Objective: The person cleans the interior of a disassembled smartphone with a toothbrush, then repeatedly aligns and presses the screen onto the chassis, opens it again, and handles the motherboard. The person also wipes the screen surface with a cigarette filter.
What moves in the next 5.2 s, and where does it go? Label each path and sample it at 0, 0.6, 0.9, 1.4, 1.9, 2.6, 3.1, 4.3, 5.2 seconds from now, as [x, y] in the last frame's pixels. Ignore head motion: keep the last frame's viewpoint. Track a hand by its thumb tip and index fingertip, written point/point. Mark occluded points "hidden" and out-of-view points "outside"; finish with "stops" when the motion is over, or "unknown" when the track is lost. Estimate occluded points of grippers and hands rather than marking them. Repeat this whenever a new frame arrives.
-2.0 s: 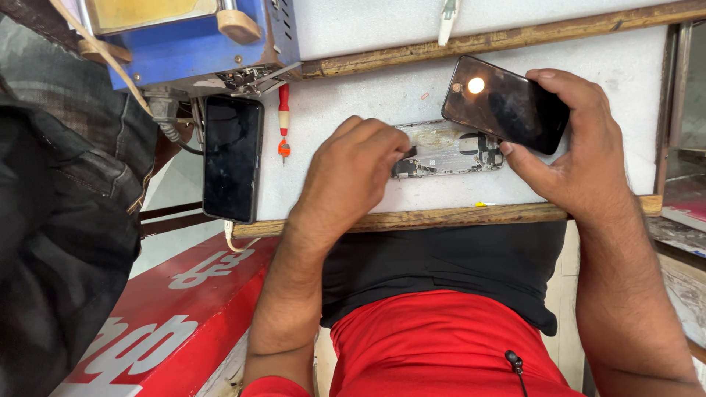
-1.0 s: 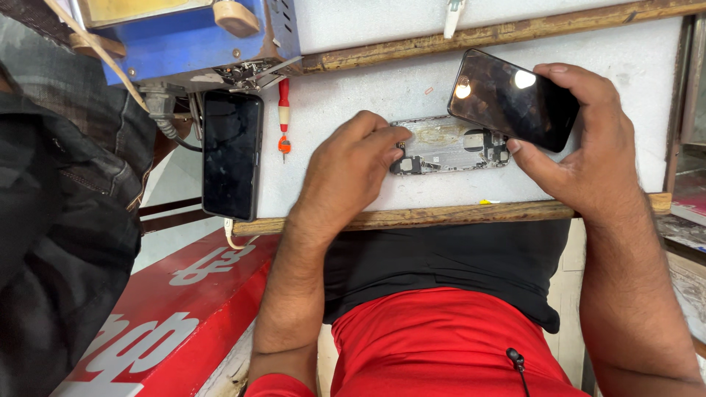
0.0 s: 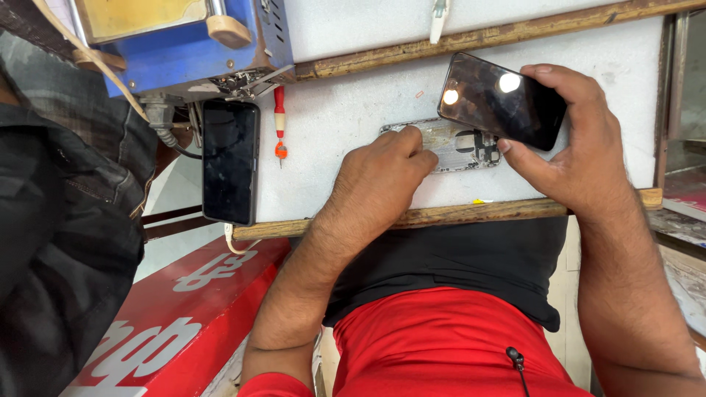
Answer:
black smartphone screen: [502, 101] [501, 103] [503, 102] [503, 101] [503, 101] [477, 130] [423, 122] [403, 131] [390, 127]
left hand: [414, 171]/[427, 160] [376, 179]/[396, 162] [370, 191]/[395, 167] [401, 185]/[397, 164] [410, 172]/[398, 163] [425, 183]/[427, 144] [411, 171]/[407, 118] [399, 176]/[385, 127] [390, 174]/[375, 128]
right hand: [501, 142]/[542, 76] [499, 142]/[541, 77] [503, 142]/[543, 75] [502, 142]/[543, 77] [503, 142]/[546, 77] [484, 167]/[512, 108] [549, 133]/[596, 76] [461, 196]/[458, 161] [438, 154]/[442, 145]

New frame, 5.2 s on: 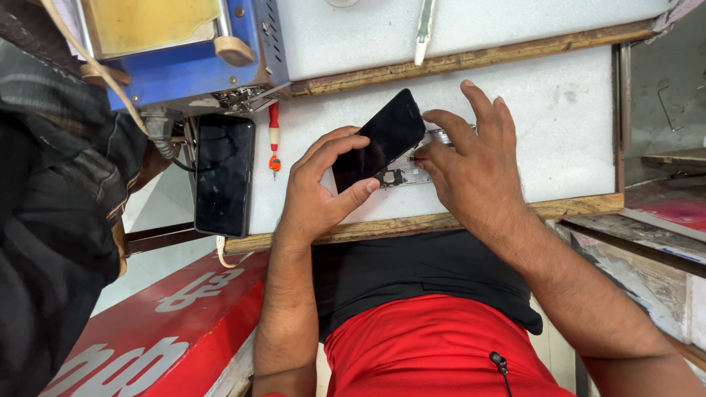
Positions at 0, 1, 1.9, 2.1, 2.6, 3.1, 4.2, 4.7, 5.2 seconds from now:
black smartphone screen: [378, 141] [381, 139] [381, 140] [382, 140] [380, 140] [428, 155] [428, 161] [431, 160] [432, 157]
left hand: [378, 185]/[364, 142] [381, 184]/[365, 142] [381, 184]/[366, 141] [382, 184]/[367, 142] [382, 183]/[366, 140] [413, 195]/[414, 155] [418, 198]/[423, 162] [420, 197]/[427, 162] [421, 195]/[431, 158]
right hand: [422, 167]/[426, 158] [432, 160]/[440, 149] [419, 150]/[428, 141] [443, 153]/[454, 145] [444, 156]/[432, 141] [516, 131]/[499, 111] [462, 189]/[456, 156] [465, 191]/[459, 157] [462, 187]/[465, 153]

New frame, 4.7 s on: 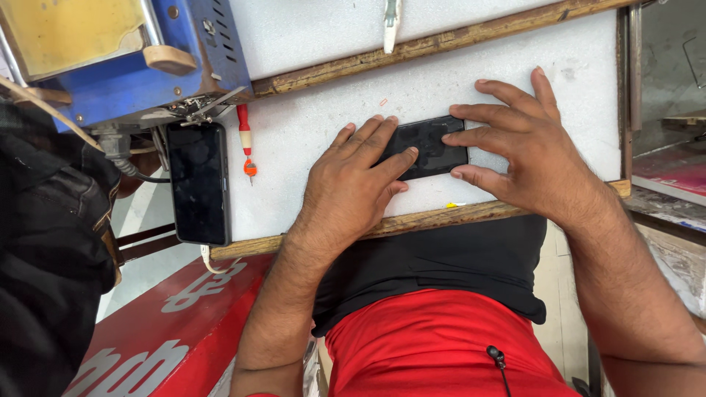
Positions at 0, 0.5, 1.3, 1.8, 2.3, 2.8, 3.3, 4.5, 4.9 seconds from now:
black smartphone screen: [419, 149] [420, 146] [442, 169] [441, 174] [442, 186] [455, 169] [448, 185] [470, 168] [485, 163]
silver smartphone chassis: hidden hidden [440, 171] [438, 176] [444, 178] [459, 166] [447, 178] [471, 166] [486, 158]
left hand: [409, 190]/[414, 152] [410, 187]/[418, 147] [434, 211]/[437, 178] [438, 207]/[437, 183] [429, 191]/[421, 181] [420, 190]/[406, 168] [435, 211]/[409, 206] [407, 204]/[404, 161] [406, 185]/[417, 159]
right hand: [457, 180]/[449, 145] [455, 176]/[456, 139] [474, 171]/[481, 117] [466, 172]/[461, 137] [452, 185]/[451, 167] [480, 156]/[477, 147] [476, 170]/[461, 172] [453, 134]/[433, 122] [552, 77]/[484, 59]

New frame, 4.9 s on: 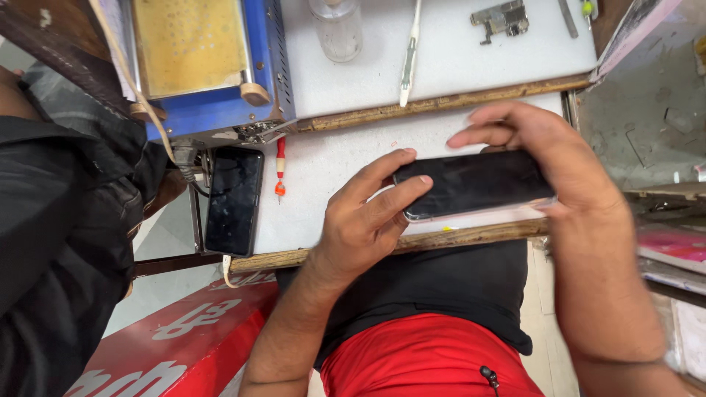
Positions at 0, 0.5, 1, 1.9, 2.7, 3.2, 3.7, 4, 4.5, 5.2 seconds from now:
black smartphone screen: [474, 184] [491, 157] [495, 158] [502, 164] [484, 168] [466, 190] [462, 187] [463, 189] [462, 187] [475, 185]
silver smartphone chassis: [474, 189] [493, 161] [497, 162] [504, 168] [486, 172] [468, 194] [462, 191] [463, 192] [462, 190] [475, 187]
left hand: [413, 204]/[426, 177] [452, 228]/[462, 182] [452, 218]/[475, 194] [478, 238]/[489, 191] [462, 212]/[475, 188] [432, 200]/[445, 186] [452, 216]/[455, 189] [449, 219]/[451, 197] [464, 317]/[470, 295] [393, 339]/[390, 314]
right hand: [517, 125]/[471, 114] [524, 170]/[524, 91] [531, 168]/[512, 86] [531, 182]/[521, 89] [503, 194]/[496, 116] [468, 177]/[467, 178] [459, 192]/[456, 190] [453, 201]/[462, 197] [466, 207]/[475, 209] [462, 233]/[472, 235]

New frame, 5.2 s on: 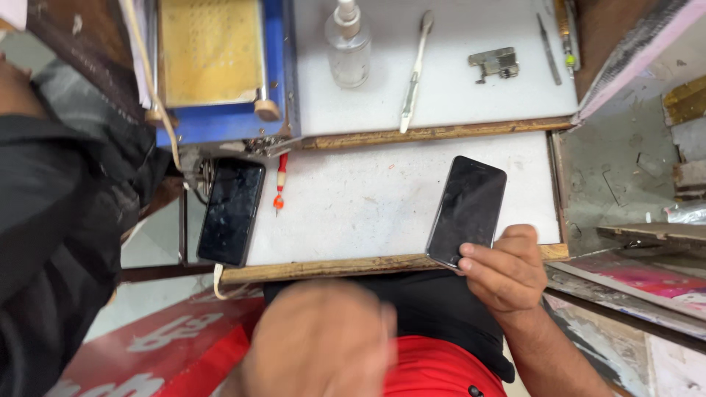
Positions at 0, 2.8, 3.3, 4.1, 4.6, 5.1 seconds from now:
small phone motherboard: [493, 63] [493, 63] [493, 63] [433, 172] [403, 215] [398, 215]
right hand: [452, 258]/[462, 261] [491, 134]/[492, 123] [497, 128]/[497, 118] [488, 148]/[485, 136] [416, 223]/[415, 192] [410, 234]/[410, 200]

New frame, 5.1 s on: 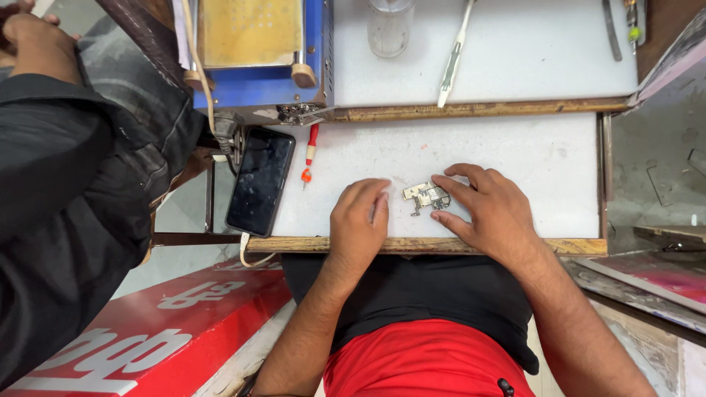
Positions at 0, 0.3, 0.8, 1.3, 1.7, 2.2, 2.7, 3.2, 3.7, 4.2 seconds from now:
small phone motherboard: [426, 195] [429, 195] [430, 192] [430, 192] [438, 197] [440, 198] [452, 202] [453, 203] [448, 201] [441, 202]
left hand: [386, 199]/[388, 183] [398, 218]/[399, 206] [323, 137]/[319, 138] [391, 193]/[381, 171] [424, 215]/[424, 182] [421, 201]/[417, 188] [426, 201]/[426, 187] [430, 199]/[425, 187] [428, 199]/[424, 194] [426, 203]/[419, 195]
right hand: [437, 215]/[440, 180] [439, 212]/[443, 186] [488, 184]/[484, 166] [474, 194]/[472, 172] [444, 208]/[445, 179] [444, 211]/[451, 188] [449, 209]/[453, 191] [449, 211]/[453, 194] [450, 211]/[454, 188] [450, 203]/[452, 190]

